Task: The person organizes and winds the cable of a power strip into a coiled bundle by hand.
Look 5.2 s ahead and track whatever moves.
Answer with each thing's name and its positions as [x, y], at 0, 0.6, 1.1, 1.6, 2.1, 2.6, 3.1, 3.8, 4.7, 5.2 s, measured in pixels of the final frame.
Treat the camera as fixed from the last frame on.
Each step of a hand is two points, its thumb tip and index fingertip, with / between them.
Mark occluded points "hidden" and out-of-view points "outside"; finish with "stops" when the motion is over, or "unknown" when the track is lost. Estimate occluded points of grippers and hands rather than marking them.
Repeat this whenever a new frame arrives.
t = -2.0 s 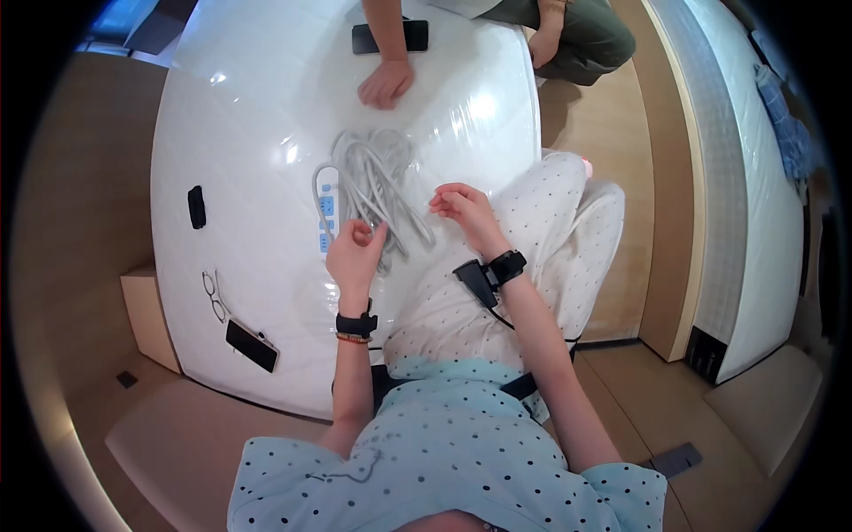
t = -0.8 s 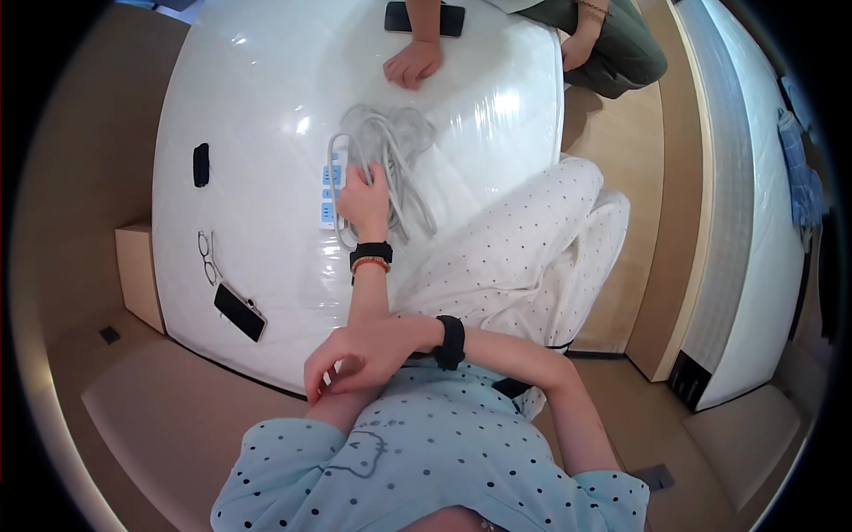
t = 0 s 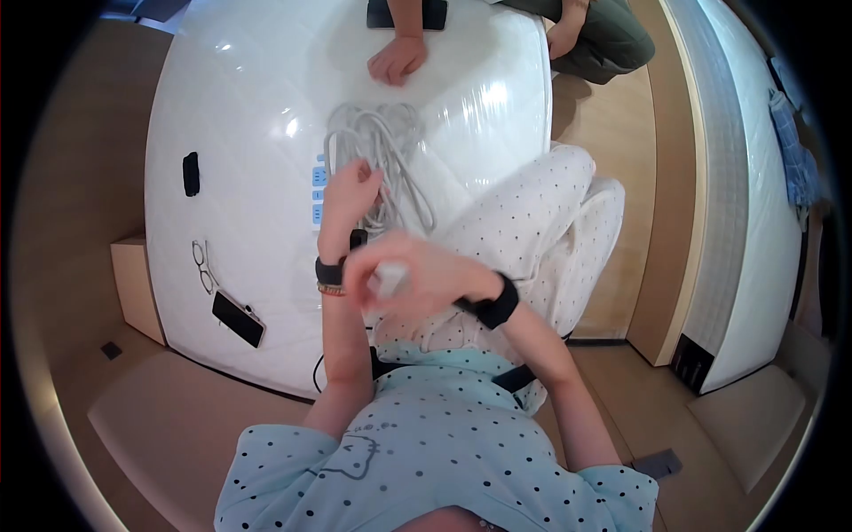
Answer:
white power strip with long grey cable: [377, 157] [388, 169] [401, 160] [405, 157] [430, 165] [423, 146] [424, 162] [416, 150] [415, 152] [414, 183]
left hand: [379, 171]/[370, 182] [367, 170]/[361, 164] [450, 187]/[457, 180] [450, 184]/[449, 175] [417, 160]/[423, 157] [432, 177]/[433, 171] [393, 171]/[389, 157] [449, 184]/[434, 176] [405, 162]/[416, 161] [405, 151]/[401, 150]
right hand: [373, 307]/[364, 301] [487, 160]/[464, 160] [515, 165]/[500, 155] [486, 172]/[467, 171] [484, 160]/[457, 172] [440, 169]/[438, 174] [474, 171]/[472, 165] [467, 195]/[465, 187] [452, 180]/[449, 179] [469, 169]/[474, 161]

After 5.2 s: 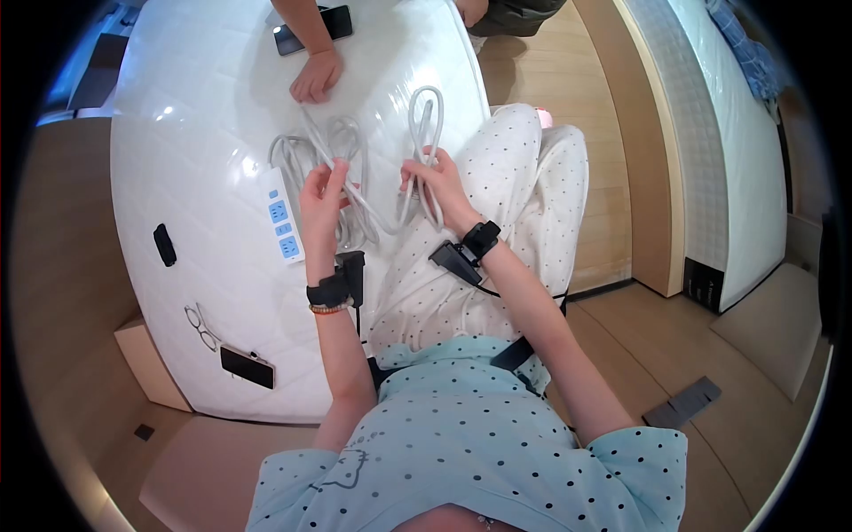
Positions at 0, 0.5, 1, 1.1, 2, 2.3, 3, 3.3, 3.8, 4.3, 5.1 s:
white power strip with long grey cable: [359, 193] [355, 161] [394, 167] [399, 168] [409, 190] [411, 188] [410, 185] [408, 186] [408, 186] [402, 171] [403, 176]
left hand: [340, 165]/[339, 164] [384, 179]/[344, 164] [379, 176]/[388, 163] [378, 177]/[383, 167] [356, 169]/[357, 177] [363, 177]/[371, 183] [367, 183]/[375, 184] [369, 184]/[376, 184] [375, 193]/[360, 200] [384, 173]/[391, 166] [371, 180]/[373, 169]
right hand: [408, 162]/[413, 152] [391, 197]/[389, 167] [389, 195]/[390, 175] [395, 184]/[398, 174] [410, 168]/[424, 170] [406, 170]/[418, 169] [399, 172]/[406, 169] [398, 174]/[401, 170] [402, 172]/[388, 169] [388, 187]/[387, 178] [398, 159]/[397, 161]

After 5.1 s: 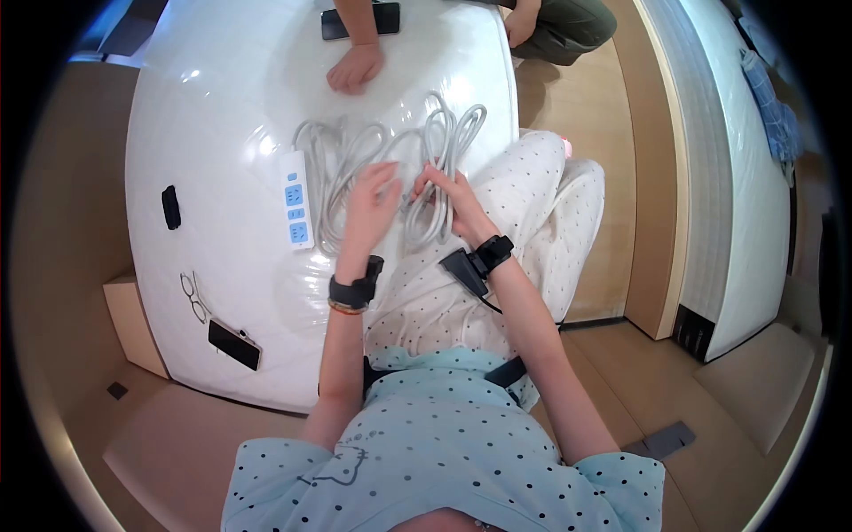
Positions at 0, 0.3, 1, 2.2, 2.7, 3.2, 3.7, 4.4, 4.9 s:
white power strip with long grey cable: [429, 184] [426, 191] [446, 184] [440, 176] [429, 180] [437, 180] [425, 171] [434, 174] [436, 176]
left hand: [397, 182]/[400, 171] [413, 184]/[416, 178] [408, 187]/[406, 195] [364, 205]/[362, 191] [403, 192]/[404, 192] [383, 181]/[373, 177] [417, 176]/[423, 170] [387, 192]/[386, 192] [410, 197]/[413, 184]
right hand: [428, 166]/[425, 167] [440, 159]/[433, 164] [449, 170]/[455, 178] [442, 177]/[437, 169] [434, 170]/[427, 171] [433, 172]/[431, 168] [413, 197]/[409, 170] [434, 190]/[422, 177] [424, 174]/[423, 170]

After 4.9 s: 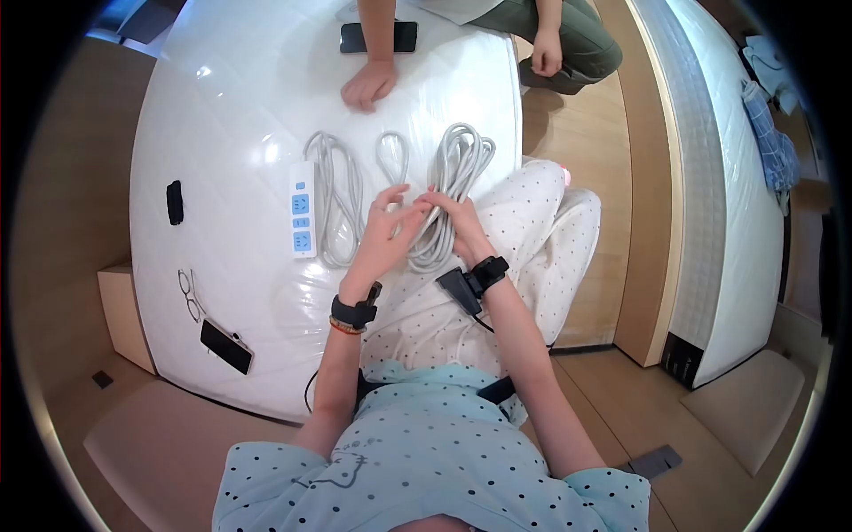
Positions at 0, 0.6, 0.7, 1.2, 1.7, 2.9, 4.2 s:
left hand: [416, 215]/[420, 203] [394, 197]/[383, 198] [388, 194]/[383, 198] [407, 188]/[411, 198] [332, 164]/[341, 167] [417, 204]/[421, 195] [399, 201]/[383, 191]
right hand: [430, 195]/[429, 191] [438, 198]/[439, 193] [440, 198]/[439, 188] [426, 202]/[419, 194] [442, 188]/[444, 182] [440, 205]/[417, 189] [444, 193]/[434, 195]

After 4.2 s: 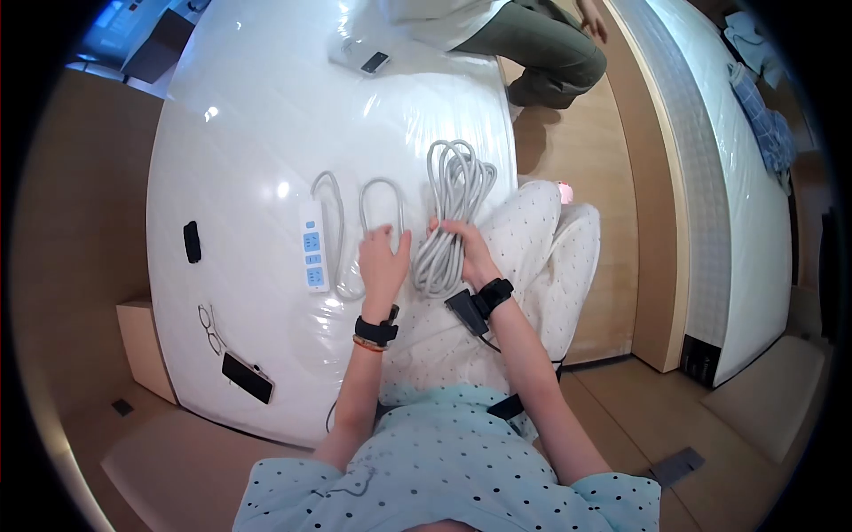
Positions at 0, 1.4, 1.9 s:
left hand: [402, 234]/[387, 225] [396, 231]/[400, 229] [422, 252]/[425, 228]

